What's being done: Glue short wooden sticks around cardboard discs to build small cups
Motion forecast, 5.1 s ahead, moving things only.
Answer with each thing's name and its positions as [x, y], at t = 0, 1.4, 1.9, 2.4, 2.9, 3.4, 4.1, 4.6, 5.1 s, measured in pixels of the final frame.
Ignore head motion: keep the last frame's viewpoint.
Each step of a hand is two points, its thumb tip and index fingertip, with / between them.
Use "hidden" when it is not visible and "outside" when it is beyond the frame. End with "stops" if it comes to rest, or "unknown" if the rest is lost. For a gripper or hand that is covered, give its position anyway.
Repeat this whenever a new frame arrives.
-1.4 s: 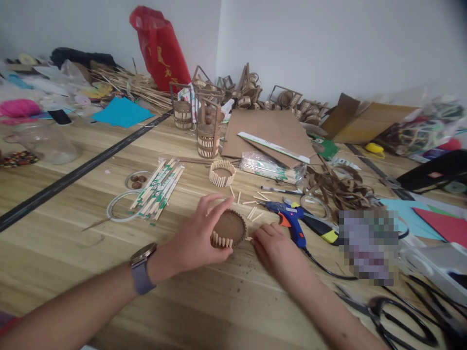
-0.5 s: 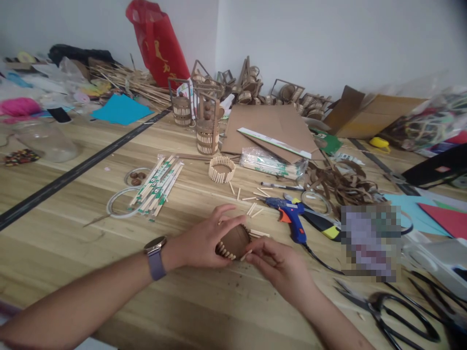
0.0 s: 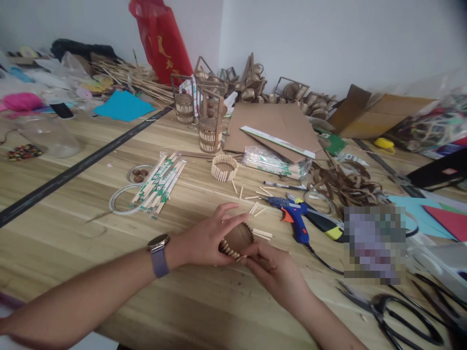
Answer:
cardboard disc cup partly ringed with sticks: [236, 240] [235, 240] [236, 238] [233, 232] [232, 227] stops
blue hot glue gun: [292, 212] [292, 212] [293, 212] [311, 204] [291, 244] [283, 259] [279, 261] stops
short wooden stick: [242, 258] hidden [287, 265] stops
left hand: [235, 260]/[252, 216] [234, 260]/[252, 218] [231, 257]/[247, 211] [229, 248]/[243, 206] [229, 245]/[240, 202] stops
right hand: [244, 257]/[243, 262] [250, 252]/[246, 242] [292, 222]/[299, 232] [304, 220]/[310, 224] [276, 258]/[274, 258] [270, 264]/[264, 256] [267, 265]/[263, 255] [267, 264]/[265, 258] [267, 264]/[266, 260]

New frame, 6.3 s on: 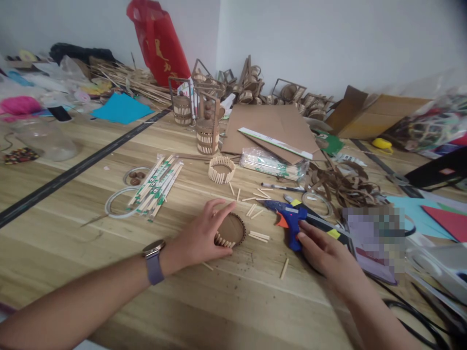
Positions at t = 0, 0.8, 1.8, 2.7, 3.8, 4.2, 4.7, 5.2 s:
short wooden stick: [285, 268] [276, 268] [277, 268] [265, 257] [236, 247] [235, 247] [235, 248] hidden
right hand: [295, 230]/[290, 227] [284, 270]/[273, 269] [278, 262]/[270, 268] [266, 255]/[258, 258] [240, 246]/[231, 246] [241, 247]/[232, 246] [239, 247]/[231, 240] [290, 223]/[293, 222]

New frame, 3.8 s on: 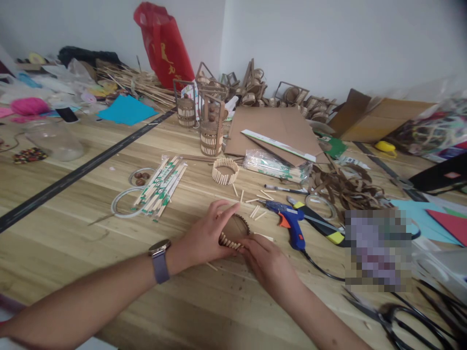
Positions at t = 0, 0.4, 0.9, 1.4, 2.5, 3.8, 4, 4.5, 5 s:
blue hot glue gun: [289, 217] [289, 217] [289, 217] [290, 216] [301, 238] [281, 258] stops
left hand: [238, 253]/[241, 205] [238, 252]/[243, 206] [237, 252]/[243, 207] [235, 256]/[240, 204] [229, 244]/[240, 204] stops
right hand: [244, 247]/[235, 247] [245, 248]/[236, 247] [243, 248]/[235, 241] [294, 225]/[297, 224] [284, 251]/[282, 253] [274, 267]/[270, 255] [273, 265]/[267, 259] stops

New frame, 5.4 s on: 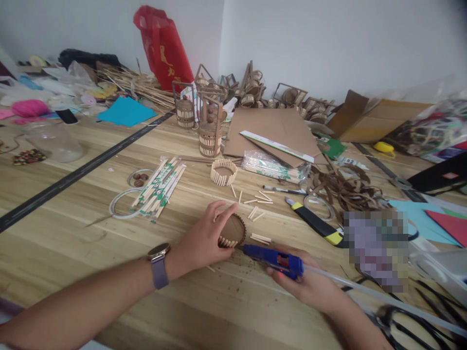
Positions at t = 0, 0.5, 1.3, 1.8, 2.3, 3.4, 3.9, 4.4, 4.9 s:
blue hot glue gun: [277, 260] [275, 258] [282, 222] [282, 224] [282, 224] [282, 224] [282, 224] [282, 224] [280, 220]
short wooden stick: [260, 240] [260, 240] [260, 240] [255, 242] [255, 245] [240, 247] [239, 248] [239, 247] hidden
left hand: [227, 245]/[238, 205] [227, 245]/[238, 205] [227, 245]/[238, 205] [229, 247]/[240, 206] [230, 248]/[240, 207] [232, 247]/[240, 207] [233, 249]/[242, 207] [236, 250]/[241, 208] [234, 253]/[240, 207]
right hand: [271, 263]/[267, 267] [267, 263]/[269, 268] [296, 228]/[293, 231] [265, 245]/[250, 234] [263, 245]/[255, 246] [243, 246]/[240, 250] [242, 246]/[238, 251] [241, 247]/[237, 251] [284, 224]/[281, 229]

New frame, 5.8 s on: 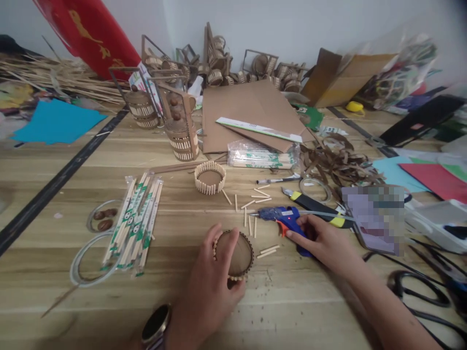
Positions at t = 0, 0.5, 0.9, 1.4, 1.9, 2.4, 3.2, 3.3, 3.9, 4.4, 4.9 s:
blue hot glue gun: [286, 221] [292, 220] [303, 227] [313, 251] [299, 264] [291, 274] [288, 278] [288, 277] [287, 278] [287, 279] [287, 282]
left hand: [231, 273]/[237, 231] [230, 269]/[237, 230] [232, 272]/[237, 231] [234, 267]/[237, 226] [229, 260]/[228, 220] stops
right hand: [286, 229]/[297, 231] [297, 229]/[302, 234] [301, 240]/[309, 244] [298, 257]/[299, 252] [286, 271]/[285, 268] [280, 276]/[273, 270] [278, 277]/[272, 267] stops

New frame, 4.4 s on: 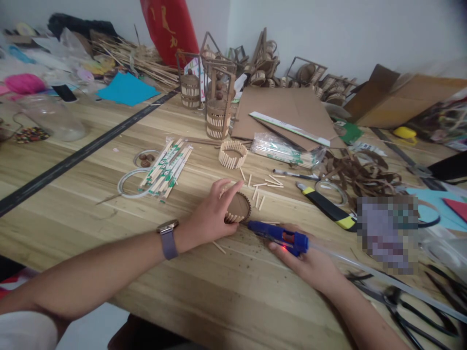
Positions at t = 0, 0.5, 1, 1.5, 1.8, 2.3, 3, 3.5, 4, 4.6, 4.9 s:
blue hot glue gun: [281, 236] [281, 237] [287, 231] [298, 207] [295, 205] [295, 205] [295, 205] [295, 205] [295, 205] [296, 204] [304, 199]
short wooden stick: [267, 225] [267, 225] [267, 225] [267, 225] [267, 225] [264, 225] [249, 227] [248, 228] hidden hidden hidden
left hand: [232, 220]/[245, 181] [233, 221]/[244, 181] [233, 218]/[243, 180] [232, 220]/[245, 183] [232, 222]/[245, 184] [236, 226]/[247, 184] stops
right hand: [271, 242]/[268, 239] [271, 241]/[267, 237] [275, 232]/[274, 233] [301, 212]/[299, 219] [289, 221]/[282, 215] [270, 226]/[265, 227] [250, 229]/[248, 233] [251, 228]/[247, 232] [297, 209]/[297, 214] [297, 215]/[301, 215] [303, 213]/[307, 211]

